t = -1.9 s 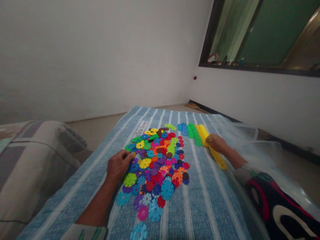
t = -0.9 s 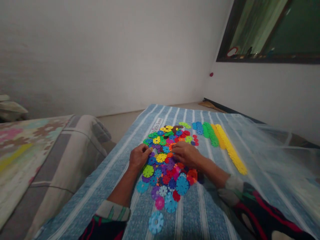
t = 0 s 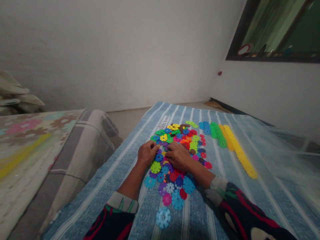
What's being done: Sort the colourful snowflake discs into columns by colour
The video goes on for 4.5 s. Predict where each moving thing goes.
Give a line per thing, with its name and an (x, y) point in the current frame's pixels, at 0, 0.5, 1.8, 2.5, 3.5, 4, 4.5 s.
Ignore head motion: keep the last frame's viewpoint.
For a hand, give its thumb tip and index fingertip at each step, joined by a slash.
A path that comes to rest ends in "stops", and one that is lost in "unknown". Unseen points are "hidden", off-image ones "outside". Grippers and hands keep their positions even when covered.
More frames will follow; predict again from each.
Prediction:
large yellow snowflake disc: (166, 155) (164, 154) (232, 137) (233, 143) hidden hidden hidden
right hand: (166, 158)/(167, 159) (164, 154)/(166, 155) (229, 138)/(226, 139) (233, 144)/(229, 144) (232, 150)/(229, 146) (231, 149)/(228, 145) (180, 155)/(180, 159)

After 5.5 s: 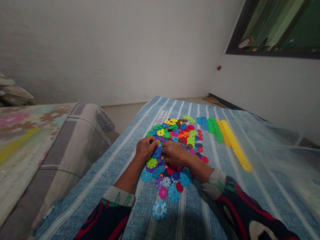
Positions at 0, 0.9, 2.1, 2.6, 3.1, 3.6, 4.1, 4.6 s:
small yellow snowflake disc: hidden hidden (181, 142) (225, 137) (227, 141) (225, 141) hidden hidden
right hand: (164, 160)/(163, 158) (166, 156)/(165, 157) (183, 141)/(182, 143) (225, 136)/(222, 137) (228, 141)/(224, 141) (225, 139)/(221, 140) (171, 161)/(174, 157) (174, 156)/(178, 156)

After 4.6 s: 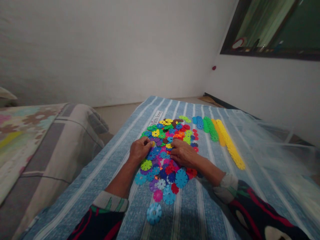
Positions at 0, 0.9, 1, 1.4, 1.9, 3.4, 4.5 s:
small yellow snowflake disc: (153, 143) (153, 144) (153, 144) (153, 144) (152, 142) (153, 140) (213, 140)
small yellow snowflake disc: (169, 146) hidden hidden hidden (188, 140) hidden hidden
left hand: (153, 143)/(150, 146) (153, 143)/(150, 147) (153, 143)/(150, 147) (153, 143)/(150, 146) (153, 141)/(150, 145) (154, 140)/(151, 143) (162, 145)/(161, 147)
right hand: (169, 157)/(173, 157) (166, 152)/(167, 154) (166, 152)/(167, 153) (165, 152)/(165, 153) (185, 141)/(184, 143) (200, 143)/(197, 145) (214, 139)/(211, 141)

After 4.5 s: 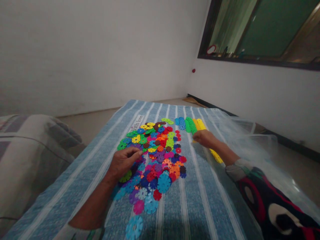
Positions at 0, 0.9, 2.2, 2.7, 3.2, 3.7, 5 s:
small yellow snowflake disc: (194, 140) (202, 141) hidden hidden hidden hidden hidden
small yellow snowflake disc: hidden hidden hidden hidden (158, 150) (161, 150) (152, 144)
left hand: (142, 153)/(141, 156) (143, 155)/(141, 158) (131, 152)/(131, 155) (130, 152)/(131, 155) (129, 153)/(130, 155) (130, 153)/(131, 156) (130, 154)/(131, 158)
right hand: (196, 139)/(193, 141) (204, 140)/(201, 142) (164, 154)/(160, 155) (154, 154)/(157, 153) (163, 152)/(163, 154) (163, 152)/(166, 154) (150, 147)/(155, 146)

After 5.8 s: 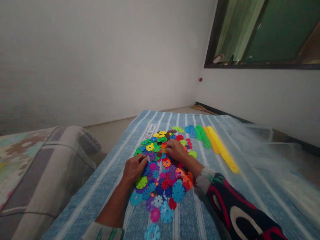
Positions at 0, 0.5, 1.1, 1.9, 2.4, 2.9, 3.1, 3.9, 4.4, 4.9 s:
small yellow snowflake disc: (166, 148) (218, 146) (218, 150) hidden hidden hidden hidden hidden hidden hidden
left hand: (148, 158)/(148, 162) (148, 158)/(147, 160) (148, 158)/(148, 161) (147, 160)/(148, 163) (161, 160)/(160, 152) (161, 165)/(164, 161) (160, 163)/(162, 161) (158, 154)/(159, 156) (174, 158)/(176, 159) (181, 162)/(184, 164)
right hand: (167, 149)/(166, 151) (217, 146)/(215, 148) (219, 148)/(217, 151) (188, 160)/(186, 159) (187, 161)/(187, 162) (188, 163)/(186, 161) (188, 163)/(186, 161) (188, 163)/(186, 163) (187, 162)/(183, 161) (185, 161)/(182, 163)

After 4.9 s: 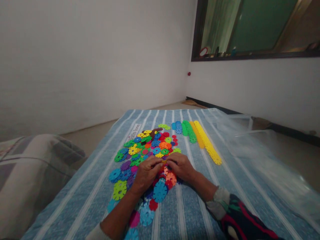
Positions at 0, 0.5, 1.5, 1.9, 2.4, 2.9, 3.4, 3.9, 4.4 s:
small yellow snowflake disc: (163, 163) (202, 145) hidden hidden hidden hidden hidden hidden hidden
small yellow snowflake disc: hidden hidden hidden hidden (136, 153) (139, 155) (143, 157) (146, 158) (163, 165)
left hand: (162, 163)/(165, 164) (156, 161)/(159, 162) (150, 159)/(153, 160) (129, 157)/(132, 152) (136, 158)/(136, 151) (137, 156)/(138, 155) (138, 157)/(140, 157) (144, 157)/(148, 155) (163, 165)/(166, 164)
right hand: (167, 161)/(164, 164) (203, 142)/(204, 146) (199, 145)/(199, 148) (180, 157)/(181, 161) (179, 159)/(180, 162) (179, 159)/(180, 162) (179, 158)/(180, 162) (175, 158)/(173, 159) (165, 167)/(162, 168)

